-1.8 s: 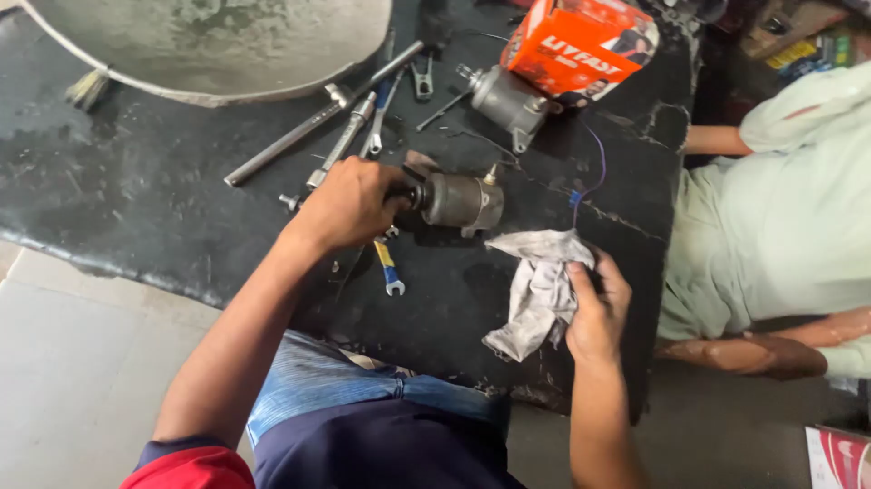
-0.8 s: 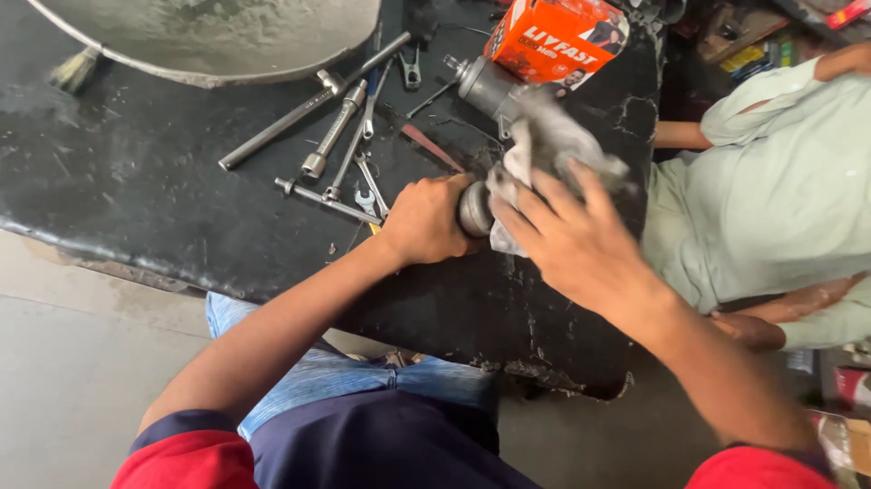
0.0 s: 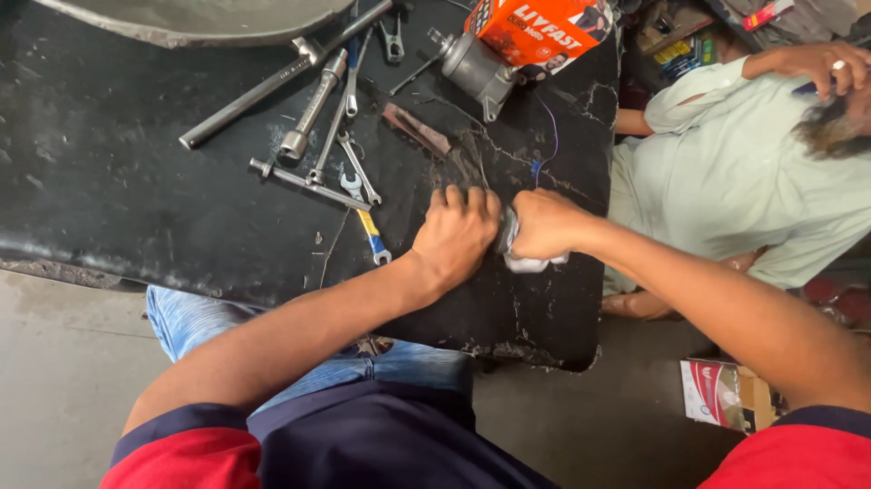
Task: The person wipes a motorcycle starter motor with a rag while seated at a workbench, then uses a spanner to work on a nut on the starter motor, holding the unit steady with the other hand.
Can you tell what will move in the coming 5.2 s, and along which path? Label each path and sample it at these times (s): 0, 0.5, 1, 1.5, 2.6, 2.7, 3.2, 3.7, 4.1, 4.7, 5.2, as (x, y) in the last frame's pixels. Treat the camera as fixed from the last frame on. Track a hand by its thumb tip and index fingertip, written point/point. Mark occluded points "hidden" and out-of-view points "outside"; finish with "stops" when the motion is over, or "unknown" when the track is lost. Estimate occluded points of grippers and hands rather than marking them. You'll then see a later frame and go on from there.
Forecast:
grey-brown cylindrical starter motor: (490, 228) (476, 221) (465, 213) (482, 231) (548, 199) (540, 203) (523, 195) (510, 169) (512, 193) (476, 188) (508, 165)
dirty white rag: (523, 246) (566, 212) (480, 195) (510, 225) (536, 152) (537, 156) (524, 160) (514, 129) (510, 135) (502, 195) (530, 168)
left hand: (474, 229)/(479, 201) (459, 238)/(469, 202) (465, 239)/(466, 192) (469, 226)/(480, 198) (543, 260)/(529, 175) (544, 257)/(515, 183) (516, 198)/(487, 175) (493, 192)/(464, 165) (529, 253)/(476, 164) (430, 157)/(459, 194) (536, 230)/(460, 137)
right hand: (521, 244)/(528, 228) (558, 233)/(551, 210) (505, 229)/(496, 186) (492, 274)/(494, 256) (577, 182)/(544, 161) (555, 194)/(541, 170) (547, 205)/(530, 171) (544, 179)/(537, 144) (538, 204)/(513, 163) (480, 226)/(480, 165) (535, 162)/(496, 135)

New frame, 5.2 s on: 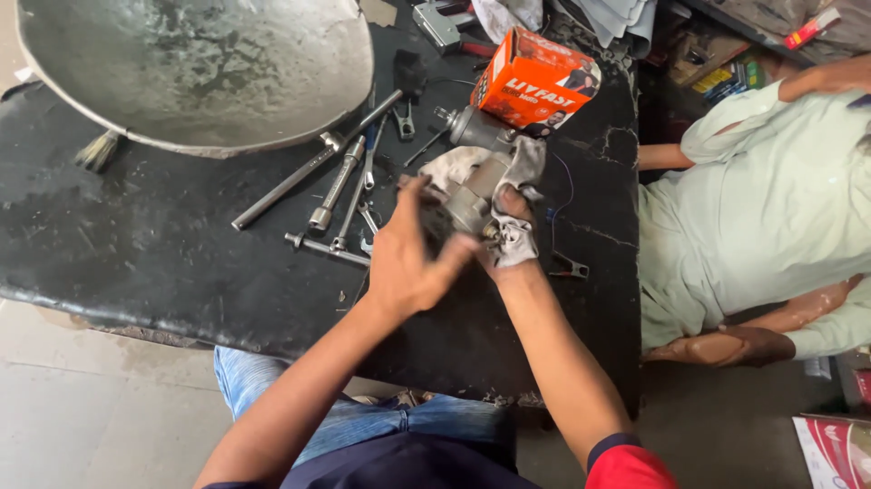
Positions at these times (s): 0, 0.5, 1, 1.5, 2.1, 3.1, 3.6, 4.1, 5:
grey-brown cylindrical starter motor: (476, 194) (475, 211) (483, 200) (463, 155) (491, 176) (449, 199) (443, 205) (457, 209) (483, 195)
dirty white rag: (510, 197) (513, 210) (533, 209) (670, 232) (512, 227) (492, 223) (486, 229) (503, 219) (459, 280)
left hand: (476, 239)/(423, 175) (443, 188)/(458, 197) (435, 172)/(476, 207) (420, 145)/(462, 182) (471, 195)/(474, 161) (475, 192)/(467, 171) (454, 188)/(447, 170) (469, 194)/(458, 171) (517, 206)/(515, 168)
right hand: (509, 191)/(481, 173) (502, 198)/(474, 178) (558, 165)/(509, 152) (757, 229)/(742, 202) (553, 197)/(514, 167) (468, 231)/(496, 199) (494, 210)/(476, 201) (501, 210)/(499, 197) (502, 216)/(490, 212)

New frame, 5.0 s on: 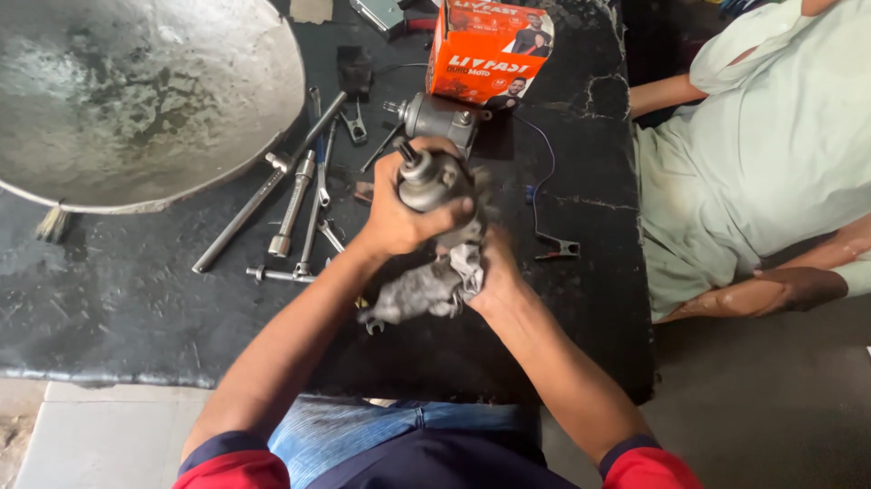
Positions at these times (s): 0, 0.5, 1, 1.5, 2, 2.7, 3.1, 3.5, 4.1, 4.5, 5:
grey-brown cylindrical starter motor: (438, 193) (432, 201) (414, 190) (407, 195) (411, 202) (424, 215) stops
dirty white rag: (435, 285) (492, 225) (462, 256) (447, 216) (497, 191) (471, 218) (477, 233) (473, 233) (480, 231) stops
left hand: (467, 207)/(458, 163) (430, 171)/(425, 167) (410, 174)/(422, 147) (421, 158)/(413, 173) (416, 153)/(410, 176) (450, 177)/(423, 190) (446, 183)/(420, 195) (446, 180)/(421, 192) (444, 179)/(413, 185) stops
right hand: (472, 207)/(459, 204) (490, 204)/(501, 186) (469, 212)/(462, 220) (438, 220)/(438, 200) (486, 184)/(495, 177) (447, 251)/(445, 227) (442, 269)/(443, 241) (446, 273)/(440, 241) (446, 273)/(447, 231) (444, 280)/(435, 240) (448, 257)/(444, 219)

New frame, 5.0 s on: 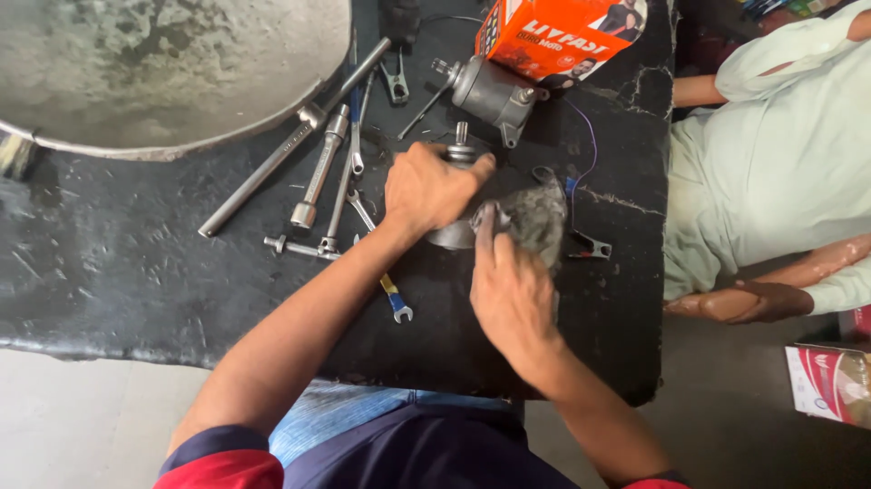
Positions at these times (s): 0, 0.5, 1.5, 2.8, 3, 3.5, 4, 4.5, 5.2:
grey-brown cylindrical starter motor: (456, 197) (453, 194) (455, 194) (457, 180) (456, 170) (465, 177) (462, 183) (462, 180) (479, 213)
dirty white rag: (531, 228) (556, 260) (517, 258) (534, 202) (519, 202) (520, 201) (522, 203) (546, 211) (553, 239)
left hand: (492, 161)/(449, 157) (488, 158)/(455, 166) (485, 152)/(448, 171) (437, 116)/(486, 138) (429, 107)/(479, 133) (464, 126)/(469, 147) (483, 144)/(457, 163) (448, 123)/(474, 144) (498, 181)/(467, 159)
right hand: (486, 252)/(490, 210) (575, 252)/(564, 228) (516, 282)/(516, 236) (559, 175)/(559, 138) (528, 178)/(528, 141) (528, 202)/(527, 186) (510, 213)/(525, 234) (579, 182)/(591, 167) (578, 220)/(569, 195)

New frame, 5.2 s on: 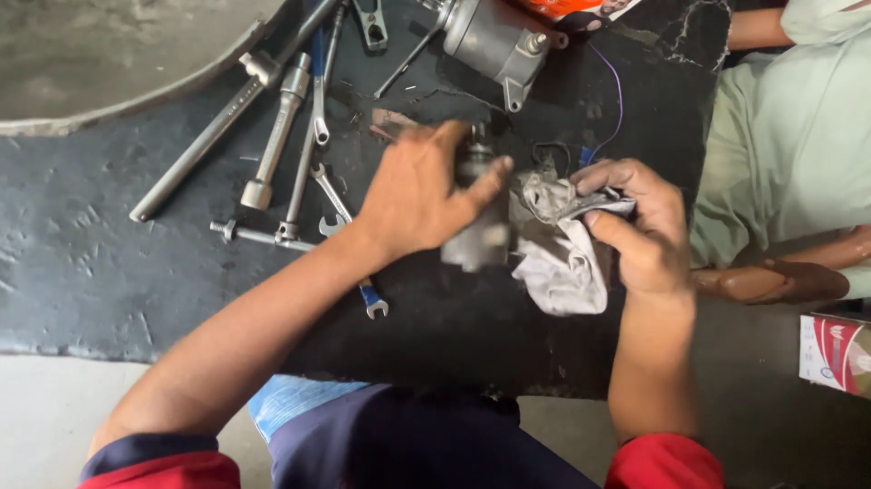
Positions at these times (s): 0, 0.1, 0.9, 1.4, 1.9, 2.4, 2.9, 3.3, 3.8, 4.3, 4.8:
grey-brown cylindrical starter motor: (476, 204) (473, 189) (511, 217) (499, 194) (496, 198) (492, 194) (486, 204) (477, 215) (413, 222) (381, 207) (390, 215)
dirty white rag: (562, 242) (560, 244) (623, 289) (579, 279) (578, 191) (571, 182) (590, 227) (595, 212) (505, 162) (503, 163) (561, 134)
left hand: (501, 168)/(466, 134) (490, 156)/(460, 105) (533, 274)/(542, 203) (529, 225)/(496, 214) (491, 202)/(478, 193) (507, 179)/(485, 186) (494, 195)/(480, 198) (482, 192)/(437, 206) (447, 168)/(390, 196) (363, 53)/(355, 77) (414, 243)/(319, 217)
right hand: (594, 220)/(587, 190) (594, 225)/(588, 190) (617, 270)/(628, 256) (549, 236)/(565, 213) (528, 208)/(532, 182) (529, 204)/(535, 197) (523, 234)/(533, 204) (542, 234)/(535, 195) (501, 170)/(509, 133) (518, 167)/(510, 148) (578, 133)/(583, 104)

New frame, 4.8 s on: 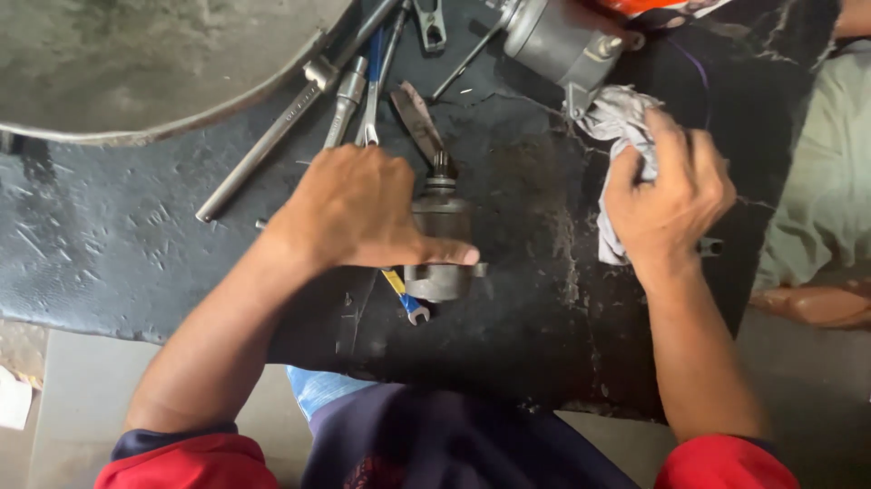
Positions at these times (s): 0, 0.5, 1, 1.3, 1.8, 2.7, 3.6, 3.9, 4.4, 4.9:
grey-brown cylindrical starter motor: (440, 240) (510, 263) (518, 263) (504, 275) (507, 295) (478, 301) (481, 293) (487, 294) (499, 299) (492, 291)
dirty white rag: (625, 156) (647, 167) (634, 168) (629, 169) (598, 170) (599, 183) stops
small silver open-ended spanner: (387, 207) (387, 207) (387, 207) (387, 207) (387, 207) (496, 200) (554, 366) (553, 365) (577, 367) (574, 326)
left hand: (461, 263)/(367, 230) (484, 305)/(494, 218) (486, 303)/(519, 206) (460, 307)/(523, 227) (503, 313)/(543, 248) (477, 329)/(526, 266) (466, 341)/(524, 283) (474, 346)/(528, 278) (488, 344)/(534, 276) (480, 345)/(527, 273)
right hand: (641, 149)/(650, 119) (616, 144)/(671, 98) (616, 148)/(631, 119) (600, 154)/(621, 119) (577, 177)/(597, 150) (536, 226)/(527, 203) (548, 360)/(552, 355) (547, 360)/(551, 353) (557, 354)/(566, 353) (576, 328)/(570, 314)

